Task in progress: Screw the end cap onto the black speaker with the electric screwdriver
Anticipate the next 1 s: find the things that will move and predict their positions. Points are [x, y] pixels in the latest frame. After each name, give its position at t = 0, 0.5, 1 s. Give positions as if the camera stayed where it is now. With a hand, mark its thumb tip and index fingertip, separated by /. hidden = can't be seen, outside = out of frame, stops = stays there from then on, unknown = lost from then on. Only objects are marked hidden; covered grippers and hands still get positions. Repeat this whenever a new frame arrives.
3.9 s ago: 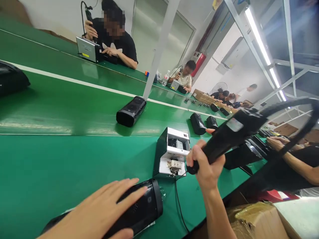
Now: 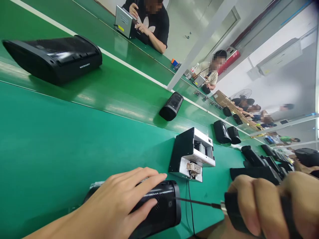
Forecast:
left hand: [156, 190]/[166, 182] [161, 205]/[157, 217] [151, 210]/[154, 183]

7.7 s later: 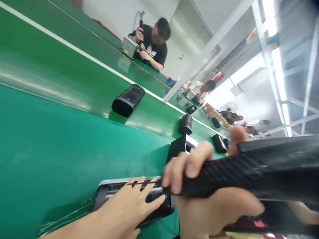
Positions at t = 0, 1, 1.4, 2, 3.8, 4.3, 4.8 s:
black electric screwdriver: [244, 174] [281, 223] [274, 215] [237, 204] hidden [169, 227] [260, 192]
black speaker with end cap: hidden [128, 194] [129, 194] [129, 197] [134, 195] [134, 198] [132, 193]
right hand: [246, 190]/[227, 141] [296, 222]/[297, 200] [255, 205]/[264, 189] [210, 192]/[226, 189] unknown

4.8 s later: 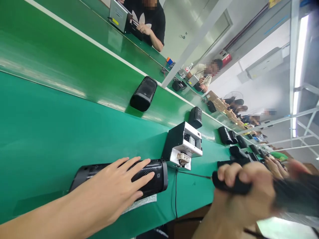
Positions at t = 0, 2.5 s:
black electric screwdriver: [272, 191] outside
black speaker with end cap: [121, 181] [127, 179]
left hand: [140, 191]/[153, 176] [138, 180]/[151, 173]
right hand: [252, 165]/[246, 181] [254, 232]/[248, 211]

